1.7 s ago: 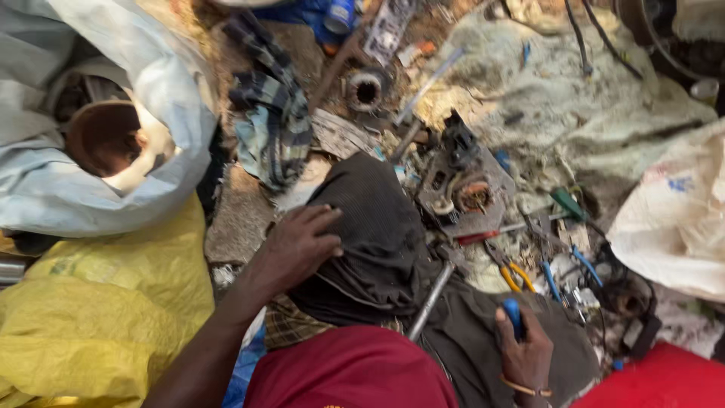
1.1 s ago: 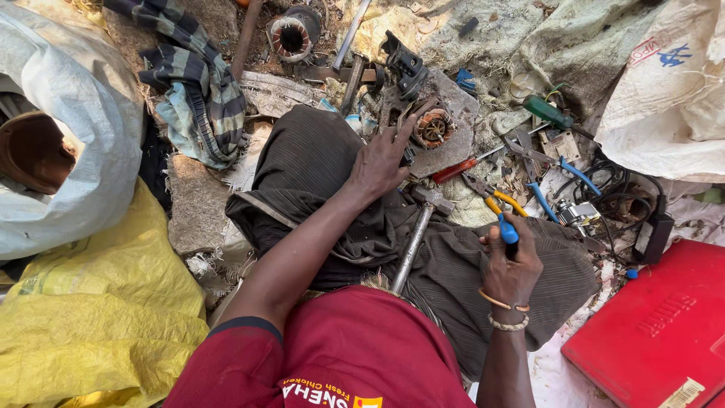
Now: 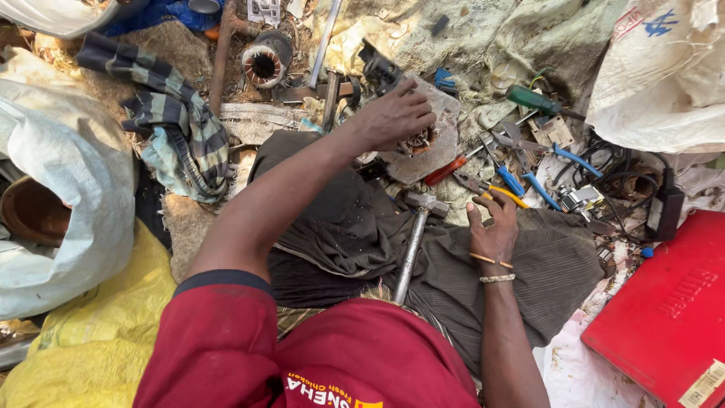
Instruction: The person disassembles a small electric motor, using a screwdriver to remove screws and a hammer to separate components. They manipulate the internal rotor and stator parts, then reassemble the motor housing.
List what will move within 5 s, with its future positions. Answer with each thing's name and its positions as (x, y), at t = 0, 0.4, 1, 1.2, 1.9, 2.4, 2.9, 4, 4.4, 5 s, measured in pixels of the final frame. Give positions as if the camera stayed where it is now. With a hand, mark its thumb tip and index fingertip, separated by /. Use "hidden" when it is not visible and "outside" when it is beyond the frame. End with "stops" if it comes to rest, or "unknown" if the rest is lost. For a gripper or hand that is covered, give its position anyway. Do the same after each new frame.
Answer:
metal-handled hammer: (415, 238) (414, 242) (438, 242) (483, 232) (496, 229) (460, 191) (445, 185) (507, 267) (478, 220) (452, 249)
copper-wound motor stator: (415, 137) (431, 113) (434, 133) (447, 132) (448, 132) (449, 133) (427, 130) (436, 136) (430, 131) (356, 69)
motor rotor with housing bracket and wired parts: (401, 125) (426, 135) (421, 156) (431, 152) (434, 153) (436, 154) (424, 154) (428, 156) (410, 132) (410, 132)
left hand: (413, 139)/(430, 117) (432, 141)/(429, 89) (432, 163)/(432, 109) (450, 159)/(445, 103) (454, 168)/(443, 108) (448, 161)/(440, 104) (435, 160)/(426, 110) (443, 175)/(429, 115) (442, 163)/(424, 106) (324, 69)/(355, 60)
right hand: (468, 206)/(477, 199) (419, 227)/(438, 227) (436, 225)/(434, 228) (477, 245)/(510, 223) (486, 217)/(502, 211) (452, 207)/(452, 216) (434, 203)/(444, 199) (482, 238)/(490, 244) (447, 215)/(455, 229) (444, 242)/(443, 240)

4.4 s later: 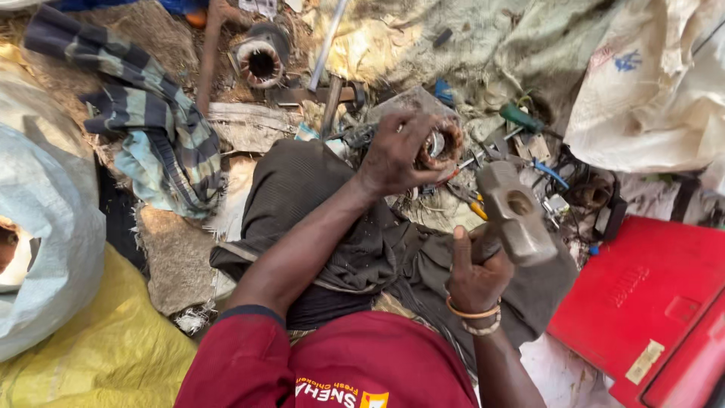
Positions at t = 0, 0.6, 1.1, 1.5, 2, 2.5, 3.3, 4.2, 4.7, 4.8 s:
blue-handled screwdriver: (492, 187) (492, 187) (492, 187) (492, 187) (492, 187) (492, 187) (482, 184) (442, 124) (457, 172) (453, 160)
metal-handled hammer: (494, 236) (439, 253) (424, 252) (420, 236) (420, 241) (420, 261) stops
copper-wound motor stator: (438, 144) (358, 73) (297, 7) hidden hidden hidden hidden hidden hidden hidden
motor rotor with housing bracket and wired parts: (432, 147) (432, 147) (432, 147) (432, 147) (432, 147) (406, 134) (409, 142) (413, 139) stops
left hand: (445, 175)/(434, 119) (327, 71)/(353, 62) (377, 92)/(352, 59) (347, 295)/(354, 269) (279, 370)/(269, 356) (394, 154)/(389, 99) (374, 160)/(357, 116) (377, 122)/(393, 103) (380, 129)/(396, 107) (377, 131)/(390, 105)
right hand: (457, 228)/(465, 242) (430, 245)/(428, 243) (417, 242)/(415, 241) (408, 237)/(414, 226) (399, 268)/(408, 252) (410, 280)/(415, 265) (480, 196)/(491, 185) (422, 121)/(437, 121) (438, 150)/(445, 155) (436, 144)/(445, 147)

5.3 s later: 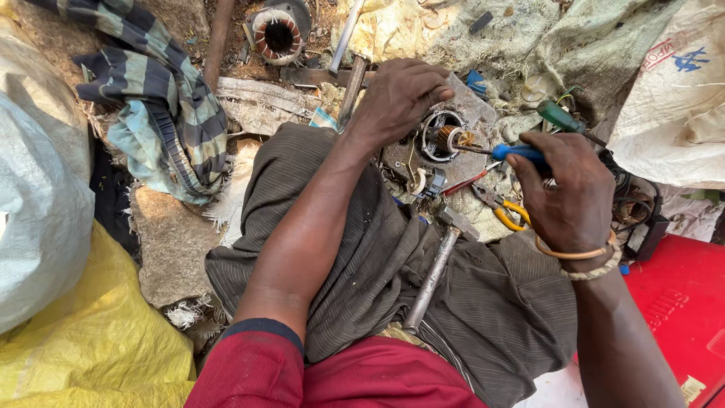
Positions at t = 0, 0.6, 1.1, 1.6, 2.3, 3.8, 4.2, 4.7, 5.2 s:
blue-handled screwdriver: (507, 152) (472, 133) (474, 136) (468, 136) (468, 131) (469, 139) (474, 137) (472, 133) (471, 128)
left hand: (454, 103)/(450, 91) (450, 134)/(446, 133) (450, 134)/(447, 133) (447, 132)/(442, 133) (449, 123)/(440, 130) (454, 136)/(449, 134) (448, 114)/(439, 128) (452, 130)/(448, 128) (451, 137)/(448, 129)
right hand: (510, 159)/(527, 139) (466, 133)/(487, 129) (466, 139)/(493, 128) (466, 148)/(472, 123) (461, 136)/(489, 142) (469, 142)/(482, 152) (463, 142)/(486, 137) (476, 133)/(493, 139) (476, 131)/(500, 140)

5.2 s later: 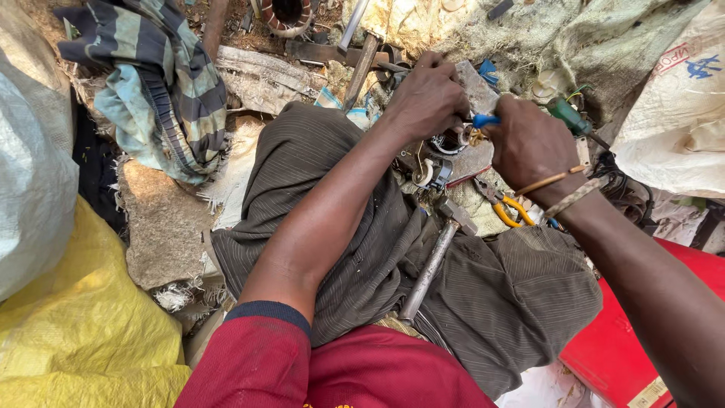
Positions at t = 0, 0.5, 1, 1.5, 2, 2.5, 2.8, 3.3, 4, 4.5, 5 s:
blue-handled screwdriver: (484, 120) (477, 120) (471, 125) (531, 213) (525, 206) (523, 207) (519, 206) (514, 205) (511, 203) (514, 204) (543, 205)
motor rotor with housing bracket and wired parts: (451, 135) (450, 134) (451, 133) (452, 126) (439, 114) (440, 115) (440, 115) (440, 116) (438, 117) (437, 116) (444, 118)
left hand: (458, 127)/(456, 118) (453, 117)/(455, 113) (448, 103)/(448, 114) (446, 97)/(436, 104) (432, 89)/(428, 92) (421, 89)/(420, 96) (418, 107)/(419, 96) (424, 107)/(418, 102) (423, 119)/(427, 102) (410, 130)/(395, 92) (421, 155)/(400, 140)
right hand: (488, 124)/(510, 134) (480, 134)/(486, 119) (499, 138)/(480, 136) (528, 222)/(538, 224) (517, 211)/(526, 214) (516, 212)/(527, 211) (512, 214)/(522, 212) (508, 214)/(518, 211) (506, 212)/(515, 209) (508, 211)/(518, 209) (556, 213)/(545, 209)

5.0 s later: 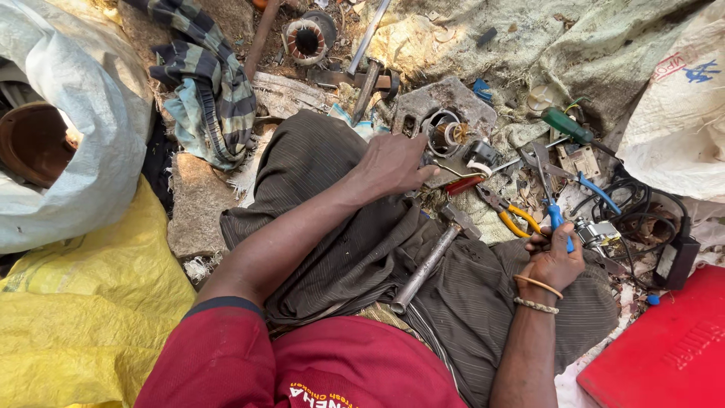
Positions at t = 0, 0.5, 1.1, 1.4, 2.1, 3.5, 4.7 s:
blue-handled screwdriver: (556, 218) (551, 220) (548, 219) (550, 192) (566, 235) (451, 147) (463, 131)
motor rotor with housing bracket and wired parts: (445, 133) (451, 135) (453, 127) (444, 136) (469, 98) (423, 110) (434, 106)
left hand: (426, 167)/(406, 154) (436, 115)/(438, 114) (431, 133)/(434, 105) (442, 152)/(428, 112) (457, 106)/(462, 65) (421, 115)/(432, 81) (433, 113)/(434, 71)
right hand: (569, 225)/(560, 223) (563, 223)/(554, 224) (556, 220)/(555, 219) (558, 205)/(567, 195) (578, 251)/(584, 241) (453, 153)/(457, 152) (460, 135)/(481, 136)

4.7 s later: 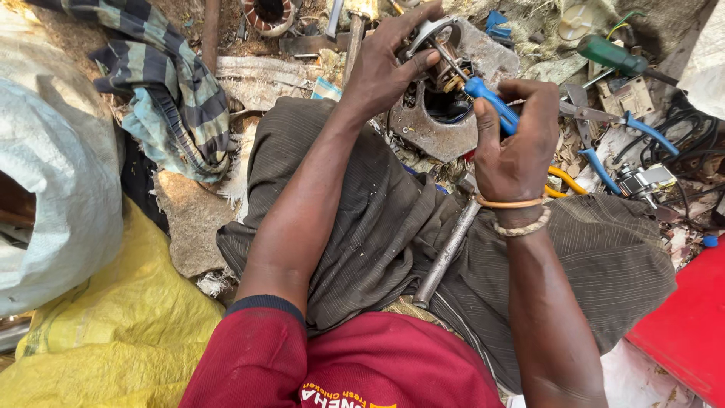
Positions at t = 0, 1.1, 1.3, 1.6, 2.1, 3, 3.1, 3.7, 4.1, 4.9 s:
blue-handled screwdriver: (478, 91) (481, 76) (476, 80) (479, 75) (483, 75) (479, 77) (487, 75) (490, 73) (528, 86) (502, 167)
motor rotor with housing bracket and wired parts: (438, 54) (439, 52) (443, 52) (442, 50) (443, 49) (445, 49) (444, 49) (447, 49) (446, 54) (438, 97)
left hand: (438, 64)/(434, 9) (436, 53)/outside (436, 56)/(434, 4) (438, 53)/outside (439, 52)/outside (444, 53)/outside (444, 52)/outside (444, 54)/outside (447, 58)/(442, 5) (450, 95)/(427, 74)
right hand: (474, 97)/(501, 94) (474, 93)/(511, 77) (475, 90)/(491, 83) (476, 88)/(502, 70) (473, 96)/(506, 75) (477, 86)/(495, 84) (478, 89)/(520, 75) (484, 87)/(509, 68) (545, 103)/(550, 95) (479, 155)/(483, 141)

